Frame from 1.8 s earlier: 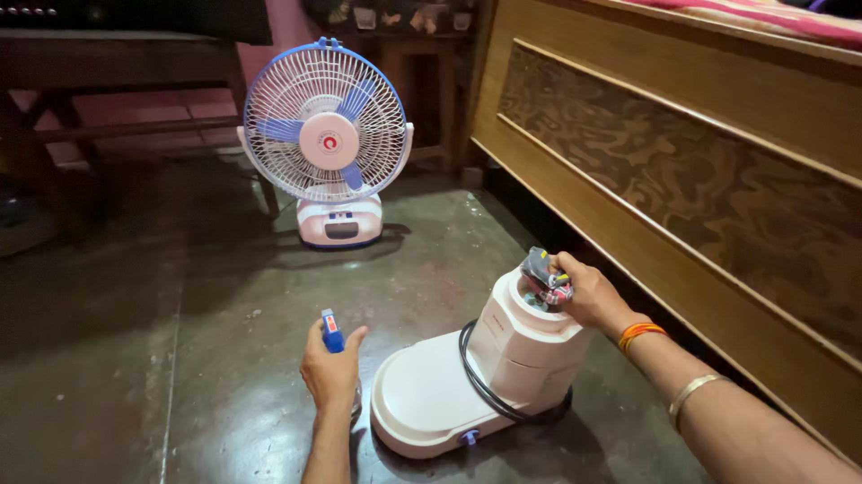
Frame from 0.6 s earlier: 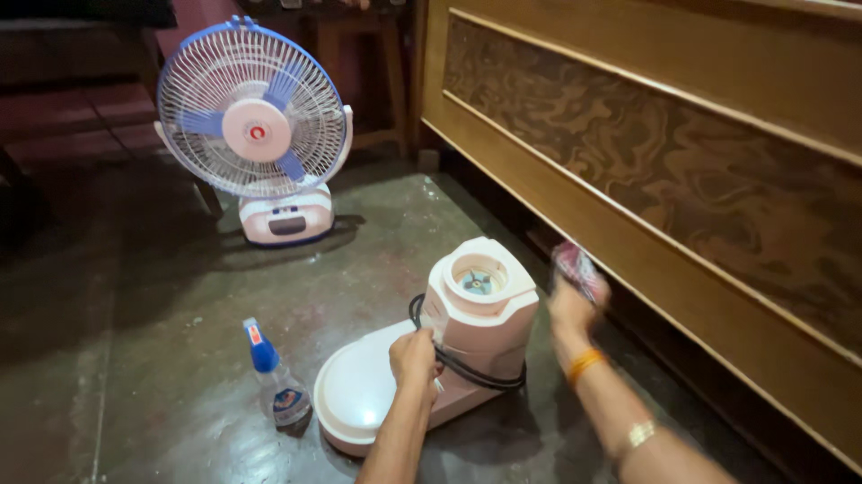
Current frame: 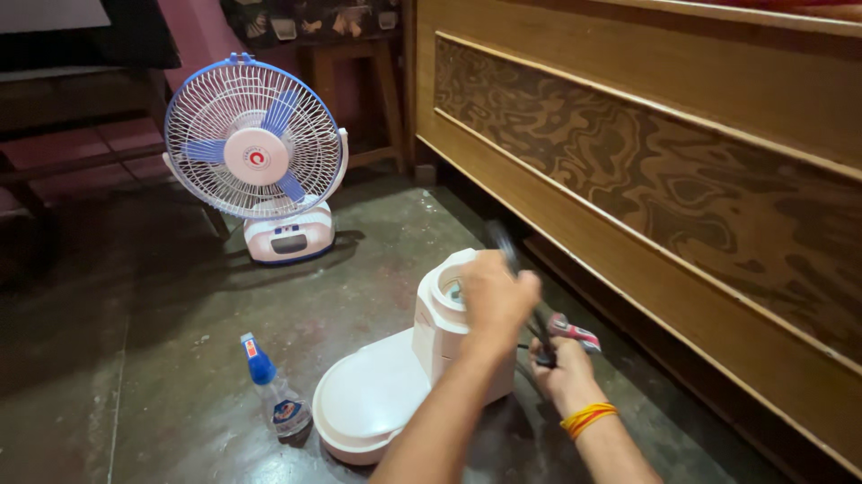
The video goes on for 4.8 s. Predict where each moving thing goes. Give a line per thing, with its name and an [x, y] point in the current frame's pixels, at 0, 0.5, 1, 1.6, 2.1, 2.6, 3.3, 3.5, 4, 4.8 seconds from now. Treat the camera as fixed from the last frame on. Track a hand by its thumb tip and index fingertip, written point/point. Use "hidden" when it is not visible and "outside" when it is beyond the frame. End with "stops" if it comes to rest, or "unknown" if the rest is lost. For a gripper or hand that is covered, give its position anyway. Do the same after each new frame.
white mixer grinder base: [423, 363] [418, 362] [408, 343] stops
multicoloured patterned cloth: [572, 333] [586, 250] [475, 260] [480, 274] [496, 246] [549, 296] [543, 239] [481, 258] [460, 243] [453, 237]
black power cord: [531, 307] [555, 401] [555, 401] [555, 401] [555, 401] [511, 380] [505, 361] stops
left hand: [524, 275]/[508, 269] [473, 277]/[442, 251] [433, 276]/[433, 249] [435, 276]/[427, 250] [438, 273]/[426, 248] [438, 276]/[428, 249] [435, 275]/[426, 249] [434, 275]/[423, 249] [435, 275]/[423, 249] [440, 259]/[426, 240]
right hand: [553, 335]/[553, 334] [587, 270]/[598, 231] [472, 276]/[476, 253] [482, 291]/[479, 263] [496, 248]/[501, 247] [530, 298]/[533, 291] [532, 247]/[555, 226] [483, 272]/[482, 249] [477, 258]/[466, 245] [465, 248]/[454, 229]

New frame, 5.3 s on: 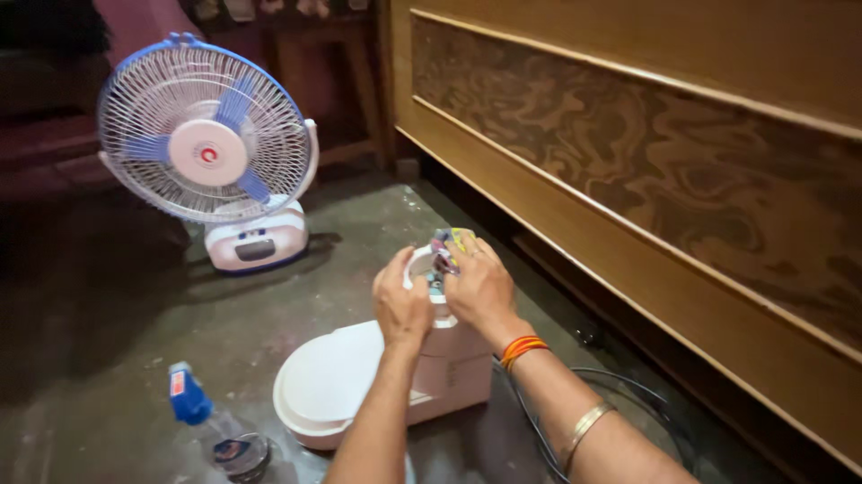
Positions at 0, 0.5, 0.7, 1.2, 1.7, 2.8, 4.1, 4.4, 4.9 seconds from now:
white mixer grinder base: [397, 358] [383, 359] [379, 364] [379, 360] stops
multicoloured patterned cloth: [448, 249] [456, 267] [436, 245] [459, 269] [455, 261] [403, 243] [453, 265] [445, 247] [458, 263]
left hand: [413, 276]/[405, 246] [408, 276]/[404, 249] [406, 277]/[401, 251] [407, 276]/[401, 250] [409, 280]/[404, 254] [391, 266]/[387, 252] [405, 273]/[399, 251] stops
right hand: [452, 271]/[450, 241] [462, 293]/[456, 265] [450, 262]/[440, 235] [461, 291]/[454, 272] [466, 285]/[453, 268] [409, 256]/[411, 252] [472, 296]/[458, 266] [464, 273]/[453, 246] [468, 289]/[460, 271]

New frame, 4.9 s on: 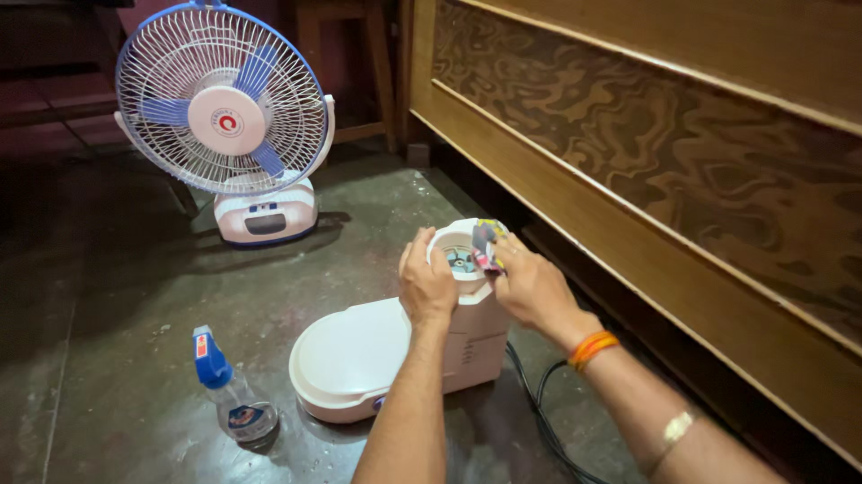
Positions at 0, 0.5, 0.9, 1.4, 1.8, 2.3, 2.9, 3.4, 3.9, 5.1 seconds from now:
multicoloured patterned cloth: [489, 246] [497, 257] [484, 260] [503, 279] [484, 298] [480, 296] [567, 233] [456, 251] [464, 224] [453, 230]
left hand: [433, 247]/[430, 228] [436, 251]/[429, 230] [437, 253]/[429, 233] [457, 276]/[445, 249] [454, 275]/[441, 251] [448, 269]/[441, 248] [439, 256]/[435, 240] [436, 255]/[431, 237] [428, 249]/[426, 240] [436, 244]/[431, 232]
right hand: [498, 272]/[489, 254] [511, 280]/[494, 265] [499, 284]/[495, 275] [520, 317]/[513, 309] [495, 318]/[488, 311] [491, 314]/[493, 309] [566, 217]/[556, 210] [472, 274]/[460, 245] [485, 251]/[487, 240] [475, 247]/[456, 228]

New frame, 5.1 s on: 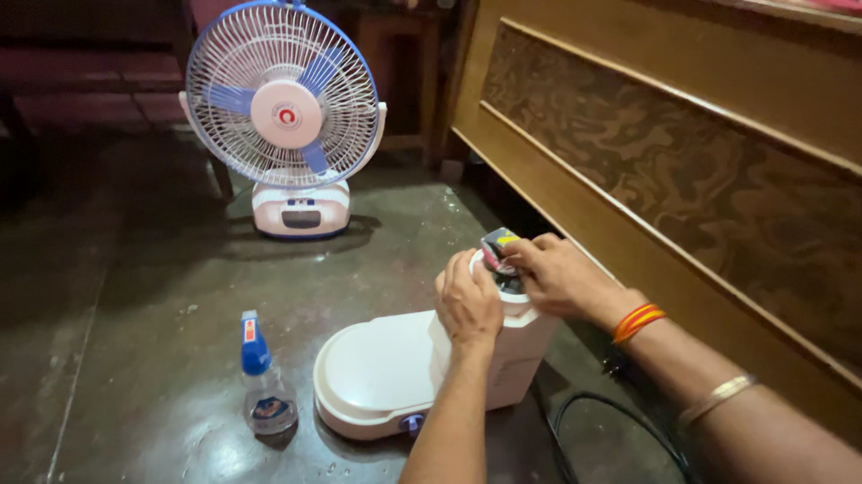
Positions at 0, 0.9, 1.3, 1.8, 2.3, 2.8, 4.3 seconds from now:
multicoloured patterned cloth: [500, 251] [511, 257] [520, 258] [524, 256] [516, 252] [538, 272] [569, 321]
right hand: [519, 271]/[503, 250] [532, 283]/[506, 261] [521, 285]/[515, 277] [495, 262]/[490, 255] [521, 292]/[507, 273] [541, 317]/[525, 295] [581, 272]/[582, 272]

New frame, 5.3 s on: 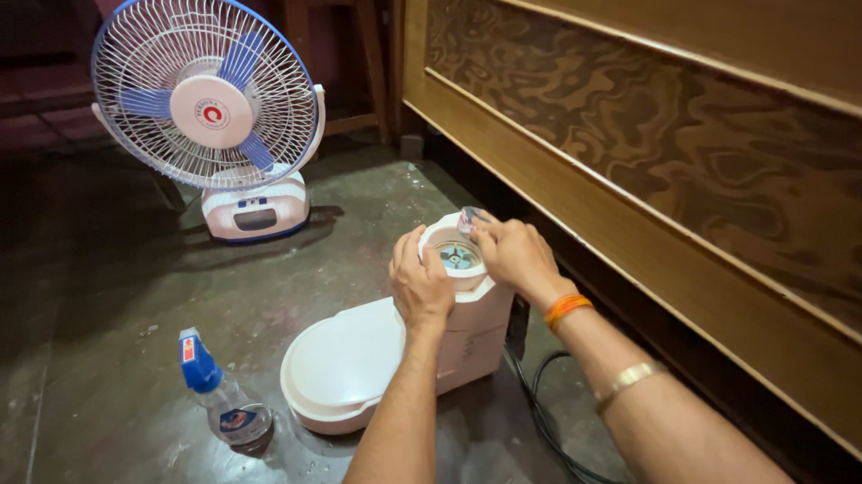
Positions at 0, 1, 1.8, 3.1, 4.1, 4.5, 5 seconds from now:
white mixer grinder base: [407, 339] [402, 333] [400, 334] [441, 342] [450, 355] [447, 350] [453, 348]
multicoloured patterned cloth: [471, 222] [444, 209] [490, 235] [519, 249] [504, 278] [481, 318] [501, 228]
left hand: [427, 245]/[423, 227] [412, 238]/[406, 222] [422, 239]/[420, 230] [487, 221]/[482, 212] [480, 238]/[482, 212] [486, 233]/[480, 214] [480, 231]/[481, 212]
right hand: [475, 235]/[475, 232] [422, 232]/[419, 227] [492, 246]/[489, 238] [509, 285]/[512, 253] [496, 305]/[509, 275] [480, 319]/[483, 297] [511, 227]/[510, 216]

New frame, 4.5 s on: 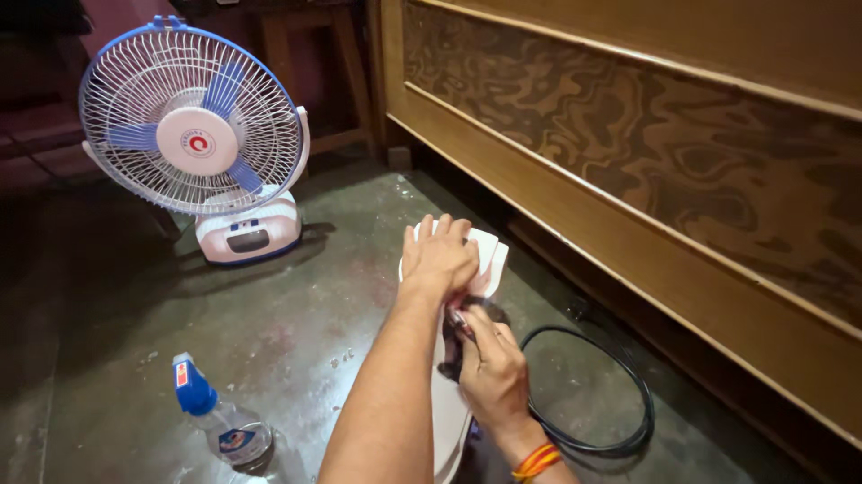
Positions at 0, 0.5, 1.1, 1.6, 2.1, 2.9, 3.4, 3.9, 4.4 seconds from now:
multicoloured patterned cloth: [469, 327] [487, 235] [494, 231] [508, 252] [510, 254] [514, 257] [494, 219] [486, 219] [493, 226]
left hand: [471, 240]/[465, 222] [465, 239]/[466, 220] [468, 242]/[468, 225] [463, 238]/[463, 222] [467, 237]/[466, 219] [468, 237]/[463, 219] [470, 235]/[465, 216] [467, 227]/[463, 218] [465, 222]/[459, 218]
right hand: [468, 328]/[469, 306] [496, 233]/[496, 222] [498, 235]/[499, 224] [517, 254]/[506, 243] [517, 247]/[496, 245] [517, 265]/[500, 255] [500, 214]/[490, 211] [480, 226]/[472, 219] [487, 246]/[477, 228]

